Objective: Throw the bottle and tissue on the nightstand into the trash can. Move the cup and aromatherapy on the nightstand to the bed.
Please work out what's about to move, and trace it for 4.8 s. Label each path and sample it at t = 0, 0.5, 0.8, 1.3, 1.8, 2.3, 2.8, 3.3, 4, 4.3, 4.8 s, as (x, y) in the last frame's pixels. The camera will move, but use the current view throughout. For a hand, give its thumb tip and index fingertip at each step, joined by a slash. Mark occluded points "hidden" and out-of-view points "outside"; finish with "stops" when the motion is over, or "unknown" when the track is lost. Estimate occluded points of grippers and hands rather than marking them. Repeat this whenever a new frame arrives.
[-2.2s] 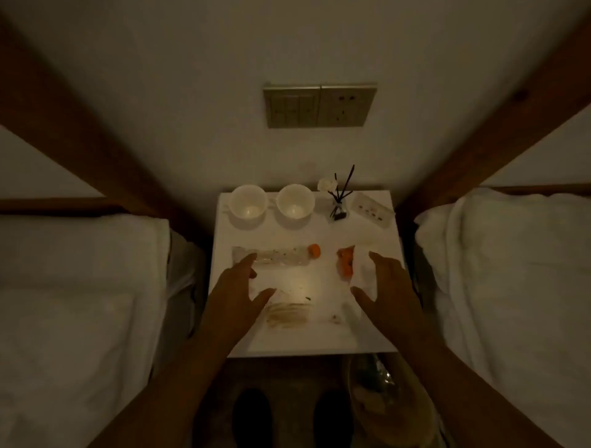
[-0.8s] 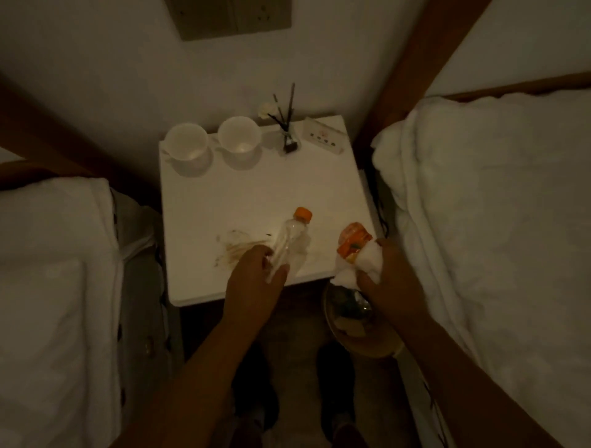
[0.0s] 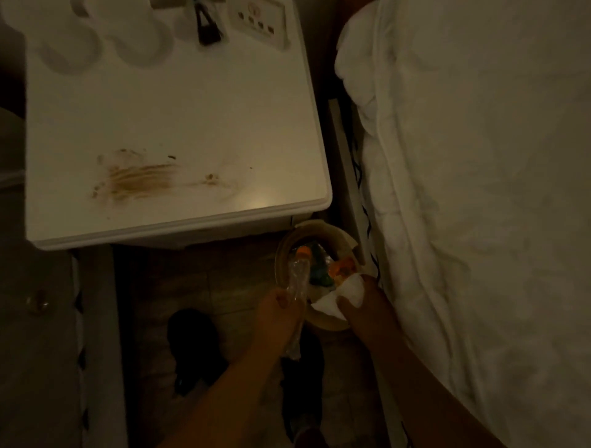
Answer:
white tissue with orange wrapper: (344, 289) (331, 290) (324, 290) (312, 290) (312, 290) (312, 290) hidden hidden hidden hidden hidden
white cup: (44, 17) (44, 17) (44, 17) (44, 17) (44, 17) (44, 17) (44, 17) (44, 17) outside outside outside
white cup: (123, 11) (123, 11) (123, 11) (123, 11) (123, 11) (123, 11) (123, 11) (123, 11) (10, 54) outside outside

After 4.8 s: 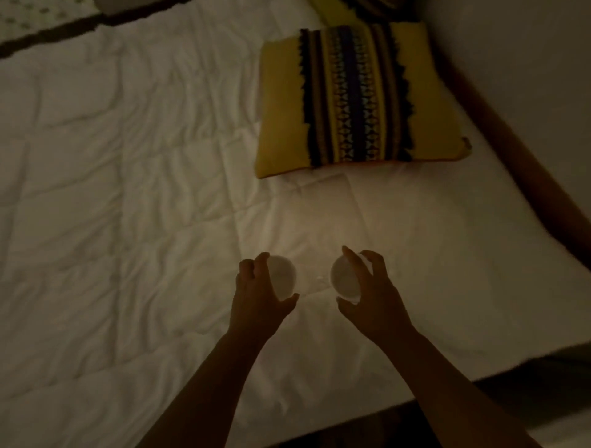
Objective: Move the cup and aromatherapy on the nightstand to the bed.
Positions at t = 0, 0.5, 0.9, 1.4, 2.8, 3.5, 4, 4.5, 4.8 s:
white cup: (279, 276) (217, 284) stops
white cup: (348, 277) (278, 263) stops
reed diffuser with white flower: outside outside outside outside outside outside (559, 368) (358, 259) (337, 248)
small white sign card: outside outside outside outside outside outside outside (422, 256) (382, 241)
left hand: (300, 296)/(266, 252) (241, 298)/(202, 264) (242, 306)/(198, 263) (352, 343)/(328, 293) outside outside (558, 381)/(573, 368) (367, 268)/(362, 250) (345, 256)/(336, 240)
right hand: (335, 297)/(349, 246) (272, 284)/(275, 233) (270, 291)/(286, 236) (371, 317)/(413, 273) outside outside outside (432, 262)/(426, 252) (399, 243)/(390, 242)

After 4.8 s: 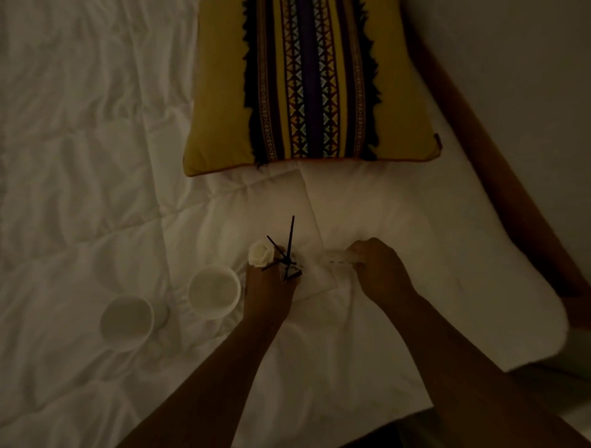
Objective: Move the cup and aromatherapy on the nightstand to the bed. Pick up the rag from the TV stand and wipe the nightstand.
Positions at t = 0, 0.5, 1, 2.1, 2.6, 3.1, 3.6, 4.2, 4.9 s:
left hand: (298, 274)/(288, 254) (297, 275)/(286, 260) (328, 329)/(314, 297) unknown
right hand: (360, 259)/(351, 257) (353, 265)/(352, 245) (401, 331)/(409, 298) unknown

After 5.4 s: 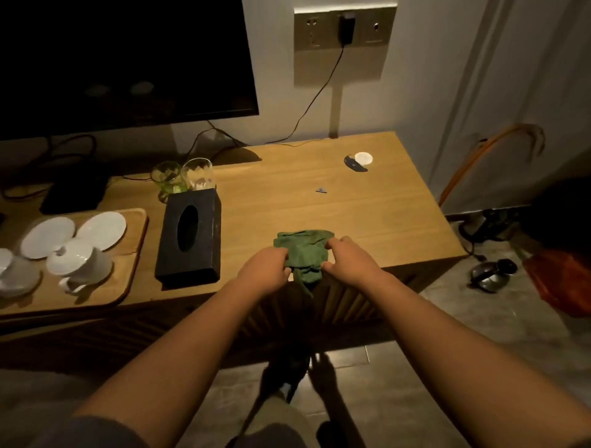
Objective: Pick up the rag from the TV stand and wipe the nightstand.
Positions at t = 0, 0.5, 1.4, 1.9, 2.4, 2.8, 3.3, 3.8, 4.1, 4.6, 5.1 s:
green rag: (304, 252) (303, 261) outside hidden hidden hidden hidden hidden hidden hidden hidden
left hand: (290, 268)/(285, 259) (298, 249)/(294, 236) outside unknown
right hand: (320, 263)/(326, 248) (309, 245)/(313, 230) outside unknown

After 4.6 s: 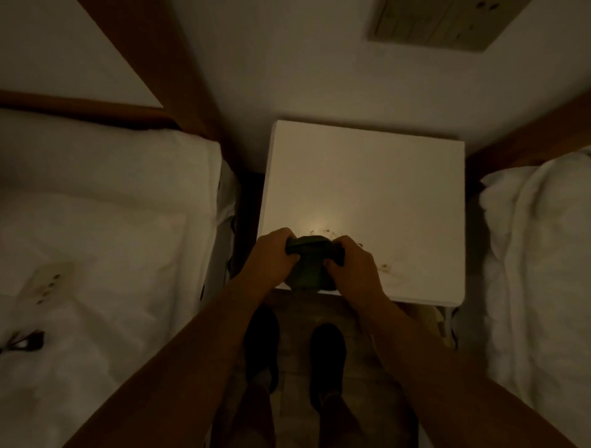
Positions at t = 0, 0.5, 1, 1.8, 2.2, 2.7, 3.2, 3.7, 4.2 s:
green rag: (312, 261) (320, 244) (346, 244) (400, 269) (308, 259) (424, 266) (461, 284) (306, 287) (36, 423)
left hand: (296, 252)/(294, 248) (287, 240)/(285, 226) (293, 248)/(285, 220) (286, 243)/(282, 219) (284, 238)/(282, 218) (310, 250)/(283, 219) (317, 259)/(290, 227) (263, 295)/(255, 273) outside
right hand: (328, 258)/(331, 252) (292, 258)/(299, 232) (309, 260)/(321, 227) (369, 273)/(380, 252) (262, 277)/(277, 244) (390, 276)/(401, 249) (451, 288)/(476, 268) (312, 310)/(300, 276) (38, 439)/(36, 405)

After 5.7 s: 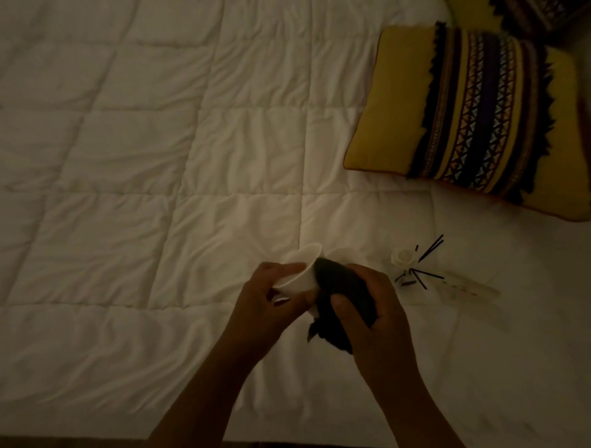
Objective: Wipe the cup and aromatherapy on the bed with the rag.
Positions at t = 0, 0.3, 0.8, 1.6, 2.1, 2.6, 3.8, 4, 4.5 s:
white cup: (299, 275) (308, 285) (317, 290) (319, 309) (319, 287) (301, 302) (276, 281) stops
white cup: (344, 257) (344, 257) (344, 257) (344, 257) (344, 257) (344, 257) (344, 257) (342, 267) (345, 276)
green rag: (340, 303) (352, 318) (350, 312) (345, 306) (344, 319) (345, 333) (386, 369) (397, 359) (402, 332)
left hand: (317, 294)/(302, 262) (315, 288)/(290, 249) (322, 276)/(314, 259) (304, 275)/(298, 253) (325, 284)/(299, 251) (312, 307)/(269, 253) (356, 286)/(341, 245) (361, 296)/(350, 238) (375, 279)/(334, 240)
right hand: (332, 289)/(340, 268) (344, 302)/(342, 284) (348, 293)/(355, 270) (341, 322)/(340, 284) (339, 327)/(347, 293) (348, 315)/(350, 290) (388, 348)/(391, 323) (401, 341)/(406, 316) (400, 316)/(407, 292)

